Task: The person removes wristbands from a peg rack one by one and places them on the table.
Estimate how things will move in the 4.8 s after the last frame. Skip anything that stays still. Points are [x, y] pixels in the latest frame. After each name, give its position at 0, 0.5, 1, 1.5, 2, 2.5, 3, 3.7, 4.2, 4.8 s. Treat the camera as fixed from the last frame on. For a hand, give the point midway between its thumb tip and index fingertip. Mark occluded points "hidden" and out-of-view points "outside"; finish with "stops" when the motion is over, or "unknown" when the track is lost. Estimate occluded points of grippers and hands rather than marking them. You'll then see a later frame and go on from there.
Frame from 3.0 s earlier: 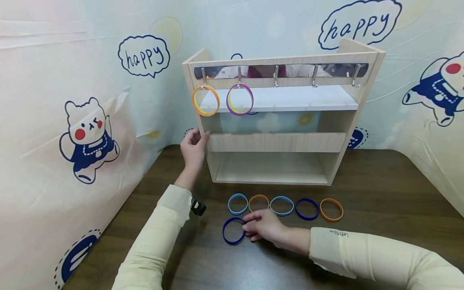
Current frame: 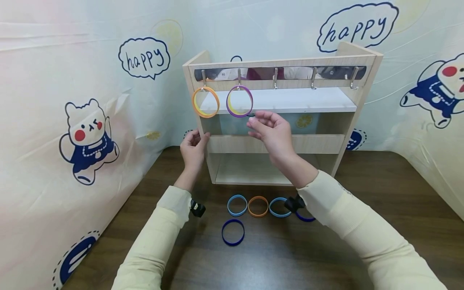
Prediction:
purple wristband: [240, 101] [240, 101] [239, 102] [240, 102] [240, 99] [238, 99] [237, 113] [244, 147] [249, 166] [251, 193]
right hand: [245, 116] [242, 110] [241, 109] [242, 108] [243, 104] [243, 103] [244, 115] [251, 144] [256, 164] [256, 191]

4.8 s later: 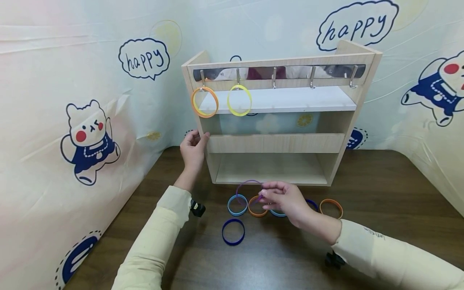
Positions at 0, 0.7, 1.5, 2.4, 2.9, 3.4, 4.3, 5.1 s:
purple wristband: [251, 193] [254, 215] [258, 230] [259, 233] stops
right hand: [255, 191] [259, 211] [262, 224] [261, 228] [261, 230] [261, 230] [260, 182] [252, 132]

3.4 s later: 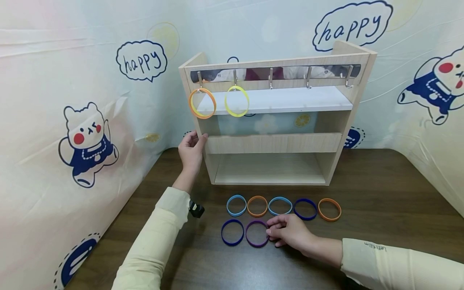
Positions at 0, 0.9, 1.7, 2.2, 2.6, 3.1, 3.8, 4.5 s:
right hand: [260, 230] [258, 182] [249, 133] [244, 114] [238, 109] [236, 109] [238, 103] [240, 103]

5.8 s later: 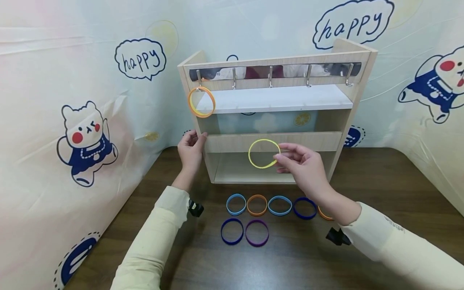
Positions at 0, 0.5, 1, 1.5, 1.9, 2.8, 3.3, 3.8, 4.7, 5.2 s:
yellow wristband: [265, 154] [269, 177] [275, 197] [284, 214] [287, 223] [285, 231] stops
right hand: [270, 151] [275, 174] [280, 195] [289, 212] [291, 221] [289, 229] [289, 230] [288, 231] [284, 212] [262, 186]

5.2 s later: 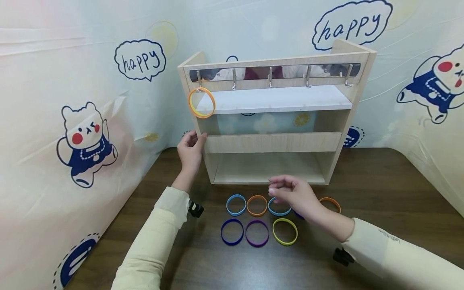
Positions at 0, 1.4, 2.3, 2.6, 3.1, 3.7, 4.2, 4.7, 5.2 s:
right hand: [263, 187] [215, 119] [204, 108] [204, 108] [203, 109] [204, 108] [205, 106] [203, 102] [202, 99]

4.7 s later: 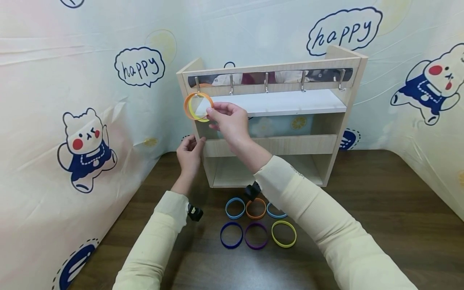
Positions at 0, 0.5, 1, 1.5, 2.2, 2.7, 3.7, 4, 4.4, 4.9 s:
orange wristband: [199, 106] [196, 105] [198, 114] [222, 129] [255, 152] [273, 166] [299, 199] [305, 208] [313, 219] [314, 229]
right hand: [202, 106] [200, 104] [204, 112] [227, 124] [261, 145] [279, 161] [305, 193] [311, 204] [318, 215] [319, 225]

